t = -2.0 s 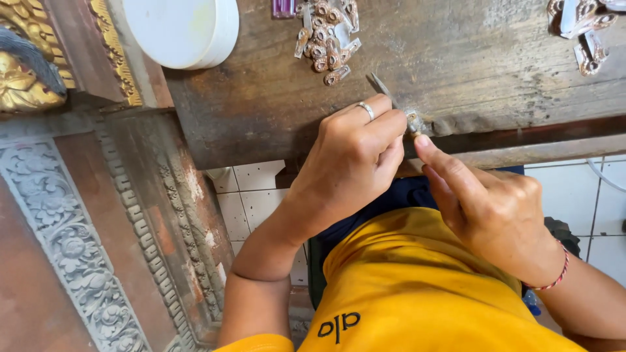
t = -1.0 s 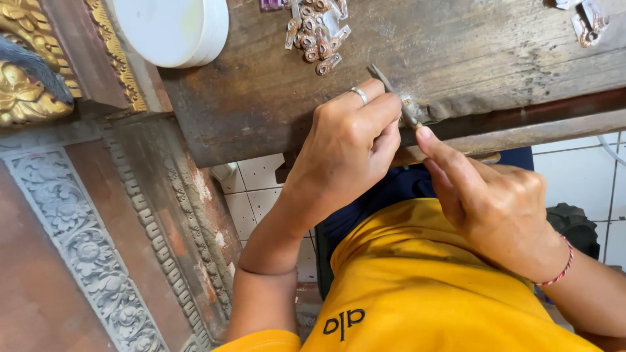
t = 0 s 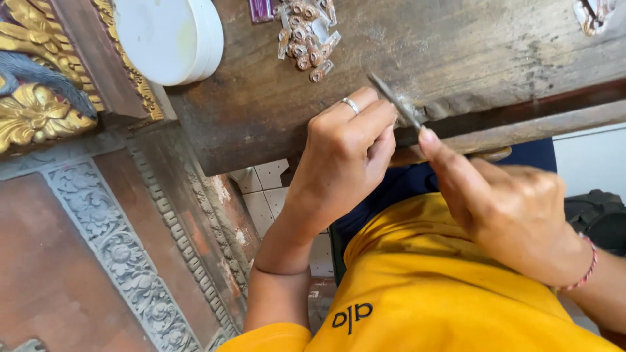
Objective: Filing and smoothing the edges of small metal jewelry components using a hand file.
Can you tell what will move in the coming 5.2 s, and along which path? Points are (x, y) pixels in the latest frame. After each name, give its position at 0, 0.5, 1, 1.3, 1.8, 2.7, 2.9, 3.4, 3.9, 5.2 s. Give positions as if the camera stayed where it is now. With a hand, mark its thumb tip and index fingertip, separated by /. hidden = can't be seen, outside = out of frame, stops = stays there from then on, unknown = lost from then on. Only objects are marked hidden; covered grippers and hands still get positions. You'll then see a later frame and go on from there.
hand file with wooden handle: (419, 127) (437, 160) (435, 153) (411, 118) (438, 155) (435, 160) (419, 127) (438, 164) (444, 153) (446, 153)
small silver and copper jewelry piece: (400, 109) (399, 111) (398, 112) (400, 115) (398, 116) (404, 109) (402, 112) (404, 111) (403, 117) (408, 121)
left hand: (375, 122)/(369, 146) (379, 119)/(376, 144) (377, 123)/(375, 143) (379, 124)/(374, 144) (386, 121)/(379, 139) (383, 121)/(379, 145) (379, 125)/(379, 146) (387, 130)/(387, 145) (395, 126)/(394, 148) (396, 131)/(395, 154)
right hand: (442, 170)/(427, 143) (459, 195)/(448, 167) (457, 195)/(443, 159) (434, 162)/(420, 133) (452, 190)/(449, 162) (461, 200)/(443, 169) (446, 173)/(427, 140) (478, 209)/(445, 171) (457, 187)/(454, 156) (466, 183)/(459, 158)

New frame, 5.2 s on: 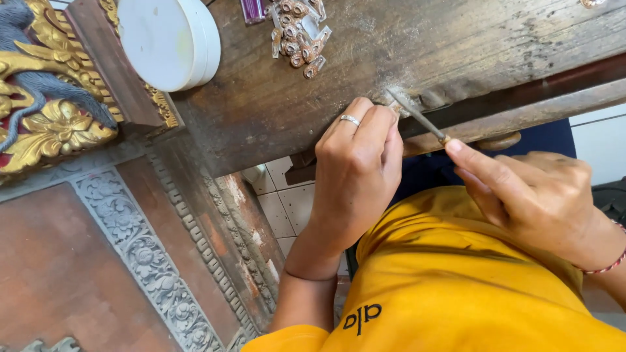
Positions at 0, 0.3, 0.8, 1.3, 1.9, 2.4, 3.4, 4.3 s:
hand file with wooden handle: (444, 139) (449, 148) (444, 149) (444, 149) (445, 157) (444, 147) (436, 122) (443, 152)
right hand: (466, 168)/(456, 142) (471, 174)/(458, 151) (474, 175)/(447, 154) (472, 183)/(452, 154) (474, 191)/(450, 160) (462, 179)/(451, 151) (451, 159)/(444, 132) (468, 186)/(449, 152)

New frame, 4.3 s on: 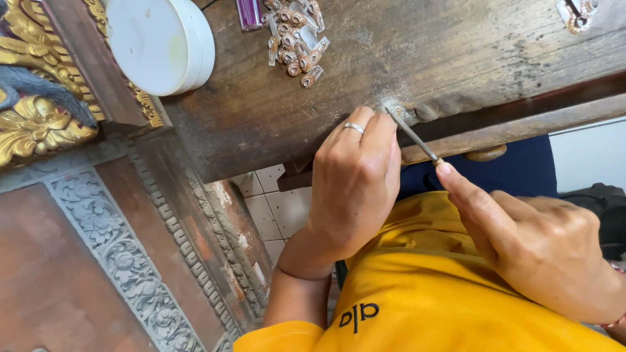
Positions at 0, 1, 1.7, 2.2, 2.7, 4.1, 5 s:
hand file with wooden handle: (436, 161) outside outside outside (482, 112) (437, 151) (446, 127)
small silver and copper jewelry piece: (393, 113) (336, 59) (330, 58) (335, 60) (381, 117) (400, 114) (404, 117)
left hand: (381, 130)/(382, 152) (348, 74)/(321, 74) (330, 73)/(330, 66) (338, 76)/(335, 71) (376, 122)/(376, 118) (384, 128)/(386, 154) (390, 129)/(388, 153)
right hand: (460, 195)/(443, 162) outside outside outside (497, 140)/(497, 112) (453, 178)/(444, 158) (458, 164)/(453, 137)

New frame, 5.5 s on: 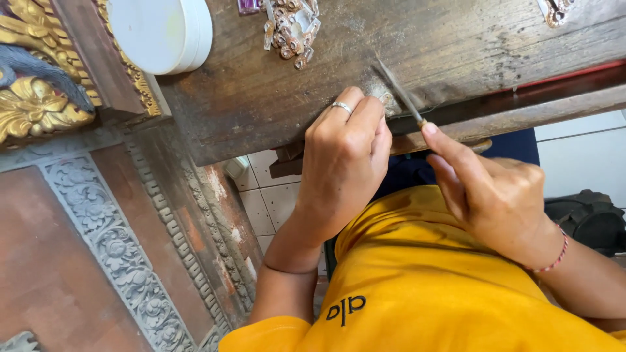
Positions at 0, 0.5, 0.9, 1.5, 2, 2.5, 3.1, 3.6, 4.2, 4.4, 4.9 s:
hand file with wooden handle: (422, 122) (421, 136) (423, 116) (426, 144) (427, 141) (503, 74) outside outside outside outside outside
small silver and copper jewelry piece: (384, 101) (380, 96) (385, 105) (378, 105) (379, 101) (320, 54) hidden hidden hidden hidden hidden
loose bunch of silver jewelry pieces: (556, 10) (556, 10) (556, 10) (556, 10) (556, 10) (556, 10) (556, 10) outside outside outside outside
left hand: (369, 116)/(369, 135) (369, 117)/(370, 136) (381, 110)/(378, 129) (379, 110)/(378, 130) (379, 109)/(376, 130) (319, 70)/(315, 76) outside outside outside outside (581, 11)/outside
right hand: (434, 160)/(426, 133) (439, 173)/(428, 142) (442, 152)/(431, 124) (451, 174)/(428, 151) (457, 170)/(430, 147) (512, 116)/(523, 79) outside outside outside outside outside

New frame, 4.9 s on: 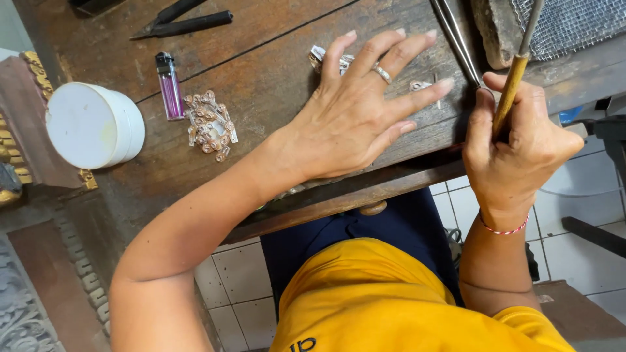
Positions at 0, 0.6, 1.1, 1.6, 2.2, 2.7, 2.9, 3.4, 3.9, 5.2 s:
hand file with wooden handle: (521, 57) (508, 50) (481, 27) (323, 174) (322, 180) (331, 194) (331, 194) (335, 198) (332, 198) (332, 204)
small silver and copper jewelry piece: hidden hidden hidden (298, 222) (274, 211) (278, 195) (276, 196) (279, 192) stops
loose bunch of silver jewelry pieces: (333, 63) (287, 160) (287, 160) (287, 160) (287, 160) (287, 160) (287, 160) (287, 160) hidden hidden
left hand: (406, 123)/(437, 84) (426, 73)/(417, 85) (310, 141)/(302, 151) (281, 237)/(268, 235) (275, 218)/(269, 212) (277, 197)/(270, 192) (269, 200)/(270, 198) (276, 202)/(275, 212) (274, 202)/(270, 215) (267, 199)/(266, 218)
right hand: (490, 87)/(489, 81) (482, 84)/(480, 84) (446, 73)/(473, 86) (322, 212)/(322, 207) (328, 218)/(334, 179) (350, 216)/(334, 202) (351, 215)/(336, 202) (352, 218)/(339, 206) (349, 216)/(334, 206) (347, 225)/(337, 211)

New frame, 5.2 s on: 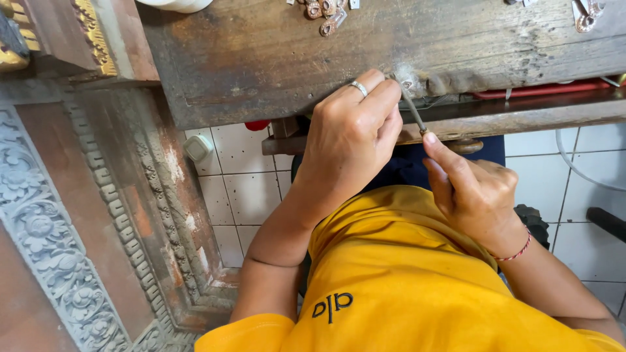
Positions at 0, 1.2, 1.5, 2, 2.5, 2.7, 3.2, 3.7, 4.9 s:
hand file with wooden handle: (424, 131) (426, 137) (419, 112) (422, 138) (422, 138) (424, 99) (415, 105) (414, 111) (436, 124)
left hand: (376, 99)/(378, 122) (386, 94)/(391, 113) (384, 94)/(381, 123) stops
right hand: (433, 159)/(431, 140) (437, 167)/(433, 144) (434, 142)/(427, 122) (437, 167)/(427, 144) (436, 166)/(426, 144) (435, 137)/(430, 111) (431, 142)/(425, 116) (428, 148)/(422, 122) (445, 159)/(442, 130)

